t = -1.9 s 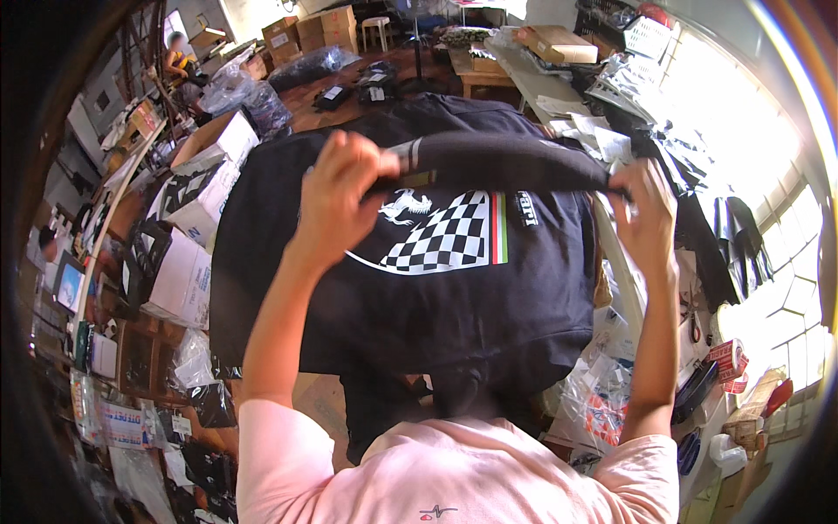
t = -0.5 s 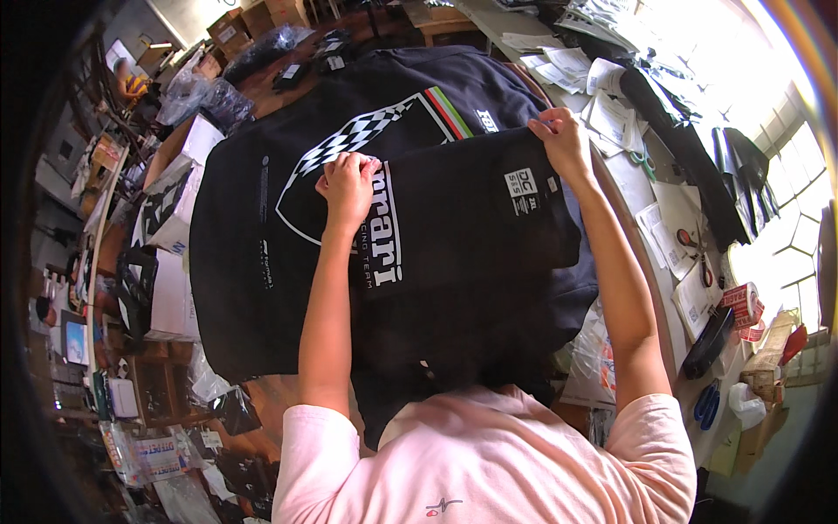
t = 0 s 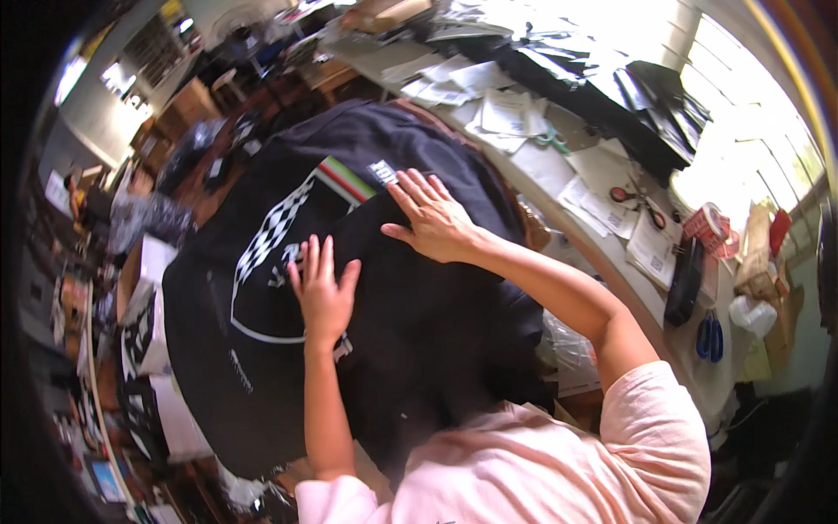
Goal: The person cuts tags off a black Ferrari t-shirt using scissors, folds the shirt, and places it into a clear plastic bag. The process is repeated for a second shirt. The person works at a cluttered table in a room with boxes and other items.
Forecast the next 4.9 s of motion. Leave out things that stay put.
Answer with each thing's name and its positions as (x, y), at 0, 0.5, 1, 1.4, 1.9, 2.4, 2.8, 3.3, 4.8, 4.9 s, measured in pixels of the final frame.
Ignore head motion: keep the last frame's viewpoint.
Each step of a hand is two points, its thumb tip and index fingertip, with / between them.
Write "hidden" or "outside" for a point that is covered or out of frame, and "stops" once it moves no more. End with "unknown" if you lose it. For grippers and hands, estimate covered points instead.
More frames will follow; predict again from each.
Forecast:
black Ferrari t-shirt: (399, 282) (384, 275) (384, 275) (384, 275) (384, 275) (384, 275) (384, 275) (384, 275) (375, 258) (400, 263)
clear plastic bag: hidden hidden hidden (711, 176) (704, 173) (689, 96) (307, 208) (214, 334) (232, 314) (236, 313)
left hand: (347, 260)/(327, 240) (248, 292)/(243, 289) (241, 293)/(234, 289) (247, 290)/(240, 281) (247, 295)/(241, 286) (283, 268)/(274, 252) (385, 276)/(251, 255) (258, 394)/(236, 388) (288, 349)/(278, 340) (286, 347)/(280, 344)
right hand: (386, 229)/(396, 182) (707, 130)/(723, 125) (692, 209)/(696, 194) (700, 194)/(701, 187) (710, 190)/(711, 192) (722, 64)/(716, 62) (296, 133)/(286, 117) (209, 326)/(205, 318) (426, 220)/(421, 211) (458, 211)/(447, 210)

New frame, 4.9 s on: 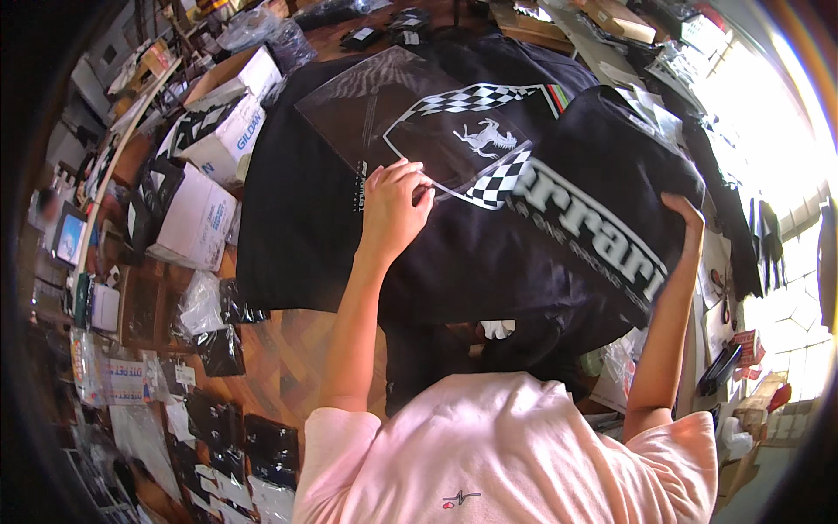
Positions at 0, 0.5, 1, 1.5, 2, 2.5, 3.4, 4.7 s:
black Ferrari t-shirt: (602, 196) (590, 225) (599, 228) (604, 220) (534, 224) (550, 261) (521, 226) (469, 194)
clear plastic bag: (406, 127) (402, 125) (409, 128) (407, 135) (388, 121) (403, 130) (412, 114) (382, 119)
left hand: (429, 191)/(425, 184) (437, 190)/(429, 178) (454, 183)/(446, 178) (452, 184)/(451, 181) (423, 187)/(427, 171) (438, 183)/(436, 167) (453, 159)/(452, 137) (401, 168)/(327, 165)
right hand: (666, 196)/(657, 190) (635, 213)/(627, 194) (644, 191)/(625, 195) (640, 183)/(626, 152) (537, 176)/(521, 153) (463, 249)/(485, 175) (515, 192)/(507, 157) (514, 163)/(517, 151)

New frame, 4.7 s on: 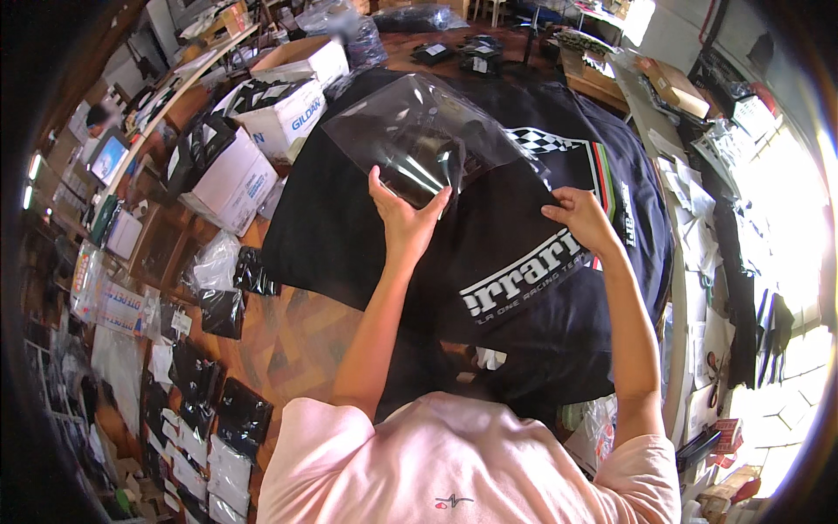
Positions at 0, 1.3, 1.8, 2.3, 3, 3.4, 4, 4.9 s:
black Ferrari t-shirt: (495, 229) (485, 215) (482, 215) (501, 202) (474, 175) (436, 144) (398, 148) (395, 169)
clear plastic bag: (432, 141) (439, 144) (440, 148) (426, 141) (424, 137) (417, 137) (402, 161) (401, 185)
left hand: (439, 190)/(373, 170) (405, 149)/(398, 139) (465, 184)/(445, 154) (494, 166)/(498, 149) (417, 189)/(380, 178) (419, 194)/(390, 184) (392, 245)/(354, 216) (351, 273)/(352, 276)
right hand: (543, 211)/(548, 200) (562, 294)/(580, 276) (543, 269)/(537, 256) (519, 247)/(524, 233) (512, 211)/(504, 207) (458, 170)/(457, 165) (422, 155)/(421, 147) (468, 258)/(461, 252)

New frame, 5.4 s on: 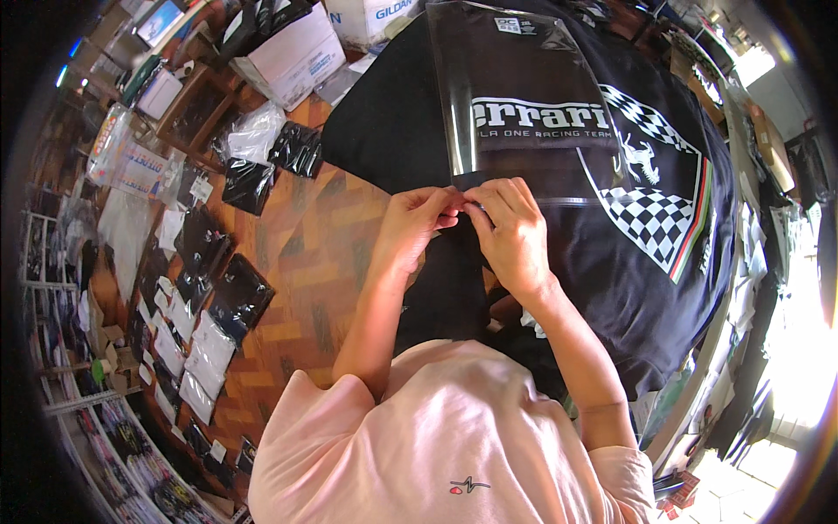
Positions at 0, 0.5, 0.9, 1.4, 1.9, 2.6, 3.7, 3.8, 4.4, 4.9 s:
black Ferrari t-shirt: (530, 85) (529, 85) (522, 91) (502, 79) (483, 75) (514, 86) (514, 86) (514, 86) (513, 93) (515, 94)
clear plastic bag: (526, 98) (525, 98) (519, 104) (494, 110) (477, 106) (517, 112) stops
thin adhesive backing strip: (543, 200) (541, 202) (529, 209) hidden hidden hidden hidden hidden hidden hidden
left hand: (447, 187)/(460, 198) (451, 190)/(464, 201) (439, 186)/(450, 193) (382, 177)/(391, 181) (367, 170)/(379, 178) (580, 316)/(568, 321) (570, 394)/(606, 390) (552, 389)/(587, 386) (425, 163)/(433, 130) (444, 163)/(455, 154)
right hand: (474, 207)/(473, 198) (479, 215)/(473, 203) (536, 253)/(537, 245) (591, 447)/(595, 443) (606, 424)/(616, 423) (608, 399)/(603, 409) (660, 392)/(677, 381) (685, 350)/(704, 337) (596, 187)/(600, 152) (611, 183)/(600, 166)

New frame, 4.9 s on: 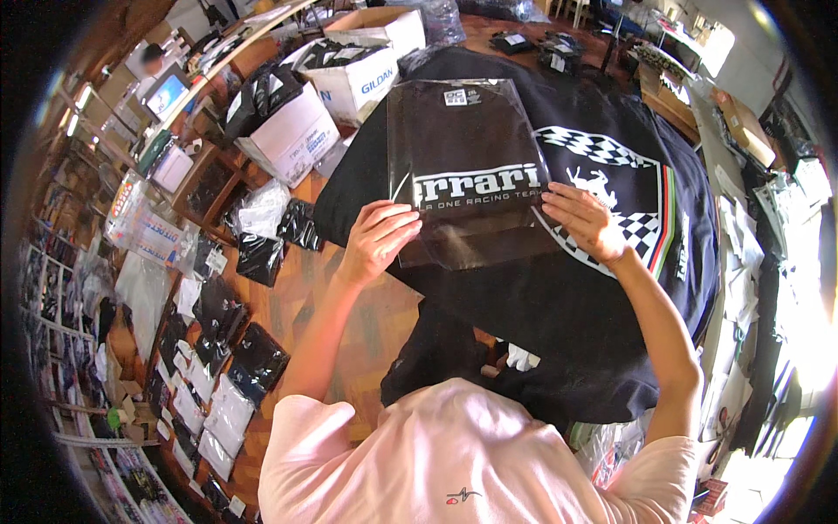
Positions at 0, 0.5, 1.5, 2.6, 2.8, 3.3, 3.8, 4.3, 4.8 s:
black Ferrari t-shirt: (469, 157) (466, 163) (474, 172) (467, 181) (467, 179) (473, 183) (486, 208) (498, 221) (526, 200)
clear plastic bag: (469, 170) (468, 178) (473, 187) (467, 181) (467, 179) (470, 180) (483, 205) (496, 218) (521, 199)
left hand: (412, 230)/(418, 221) (410, 252)/(410, 246) (422, 274)/(427, 267) (407, 242)/(413, 261) (410, 246)/(414, 263) (393, 238)/(365, 229) (464, 232)/(448, 207) (435, 143)/(402, 123) (482, 167)/(474, 172)
right hand: (566, 218)/(551, 205) (563, 236)/(559, 227) (583, 234)/(575, 226) (559, 194)/(569, 205) (557, 199)/(567, 209) (565, 196)/(573, 181) (527, 242)/(536, 203) (527, 170)/(535, 140) (629, 167)/(639, 164)

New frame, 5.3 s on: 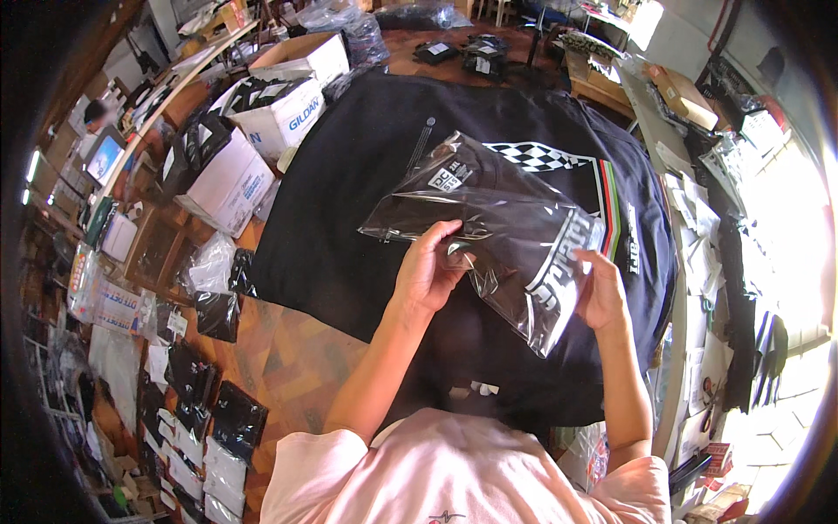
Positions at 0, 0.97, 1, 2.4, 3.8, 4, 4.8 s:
black Ferrari t-shirt: (498, 236) (443, 1) (430, 3) hidden hidden hidden hidden
clear plastic bag: (492, 236) (443, 1) (430, 3) hidden hidden hidden hidden
black Ferrari t-shirt: (498, 151) (498, 151) (498, 151) (506, 248) (557, 278) (543, 272) (544, 274)
left hand: (455, 220)/(457, 224) (502, 173)/(497, 163) (500, 173)/(494, 161) (251, 284)/(242, 284) (513, 201)/(513, 175) (553, 237)/(552, 208) (467, 196)/(451, 158)
right hand: (584, 247)/(570, 246) outside outside (631, 387)/(635, 389) (654, 313)/(653, 296) (628, 322)/(637, 297) (655, 363)/(659, 358)

